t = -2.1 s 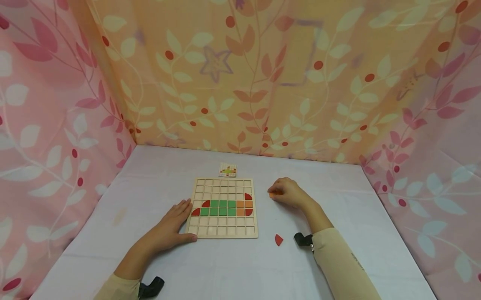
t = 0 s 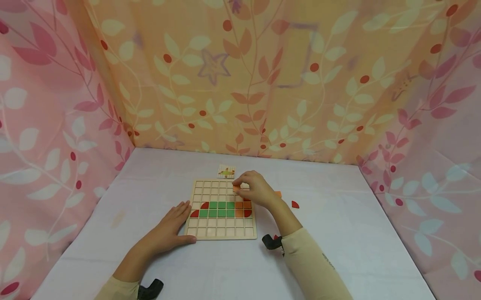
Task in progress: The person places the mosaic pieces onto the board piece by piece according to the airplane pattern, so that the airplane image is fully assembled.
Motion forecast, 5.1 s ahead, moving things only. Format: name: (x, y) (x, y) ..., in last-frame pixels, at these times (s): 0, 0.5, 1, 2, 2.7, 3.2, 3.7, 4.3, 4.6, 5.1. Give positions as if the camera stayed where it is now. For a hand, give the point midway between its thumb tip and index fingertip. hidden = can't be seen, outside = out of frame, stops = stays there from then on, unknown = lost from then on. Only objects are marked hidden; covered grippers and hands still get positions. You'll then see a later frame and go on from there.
orange square mosaic tile: (236, 189) (227, 194) (222, 197) stops
right hand: (233, 189) (223, 194) (218, 196) (217, 199) (219, 197) (238, 194) (261, 207) (277, 228) (276, 235) (275, 241)

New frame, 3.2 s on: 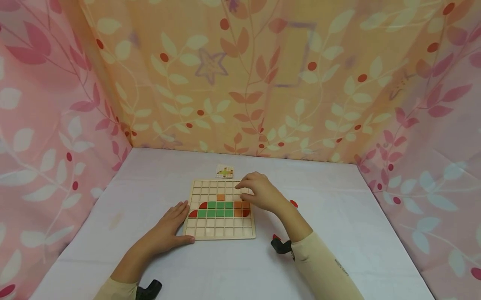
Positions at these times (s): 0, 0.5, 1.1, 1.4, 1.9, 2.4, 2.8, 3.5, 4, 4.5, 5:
red quarter-circle mosaic tile: (276, 238) (276, 238) (276, 238) (276, 238) (277, 241) (276, 241) (277, 241) (274, 230) (267, 215) (256, 199) (244, 190)
right hand: (236, 194) (259, 206) (276, 228) (275, 234) (274, 241) (274, 243) (275, 243) (273, 235) (266, 219) (254, 202) (241, 193)

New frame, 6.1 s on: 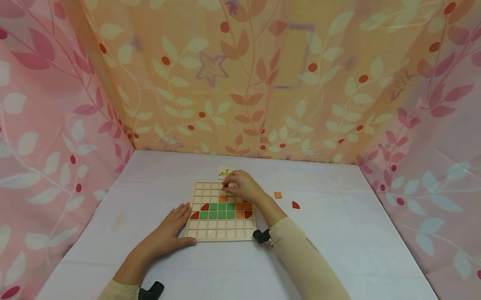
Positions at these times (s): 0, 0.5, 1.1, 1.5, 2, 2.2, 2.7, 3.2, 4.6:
right hand: (222, 188) (219, 191) (219, 192) (219, 193) (220, 194) (222, 191) (238, 190) (258, 189) (276, 195)

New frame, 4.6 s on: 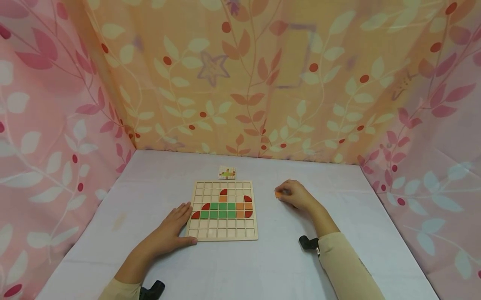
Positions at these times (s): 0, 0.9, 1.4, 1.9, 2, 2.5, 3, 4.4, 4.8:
orange square mosaic tile: (279, 195) (275, 192) (262, 192) (245, 200) (241, 203) (230, 211) (224, 217) (221, 224) (222, 223)
right hand: (277, 195) (274, 191) (259, 193) (242, 202) (239, 204) (227, 213) (220, 220) (218, 225) (227, 214)

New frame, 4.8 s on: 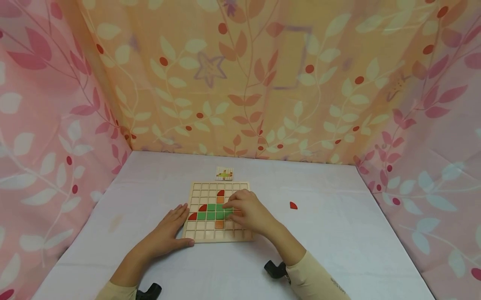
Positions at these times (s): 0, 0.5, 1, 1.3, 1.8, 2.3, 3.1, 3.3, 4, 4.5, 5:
right hand: (225, 215) (258, 203) (285, 203) (292, 205) (293, 208) (295, 209) (294, 212) (295, 213) (292, 215) (288, 217) (287, 216)

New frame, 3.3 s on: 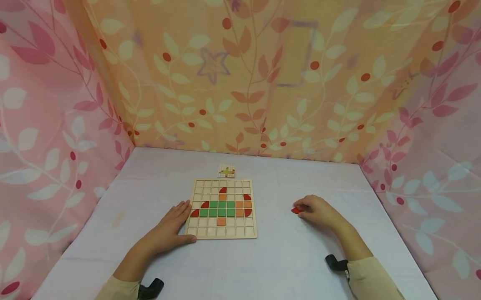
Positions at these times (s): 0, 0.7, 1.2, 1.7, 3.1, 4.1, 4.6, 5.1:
red quarter-circle mosaic tile: (296, 211) (293, 212) (293, 213) (292, 212) (273, 200) (235, 210) (224, 219) (222, 227)
right hand: (297, 212) (294, 214) (291, 215) (289, 215) (270, 202) (233, 211) (223, 222) (218, 228)

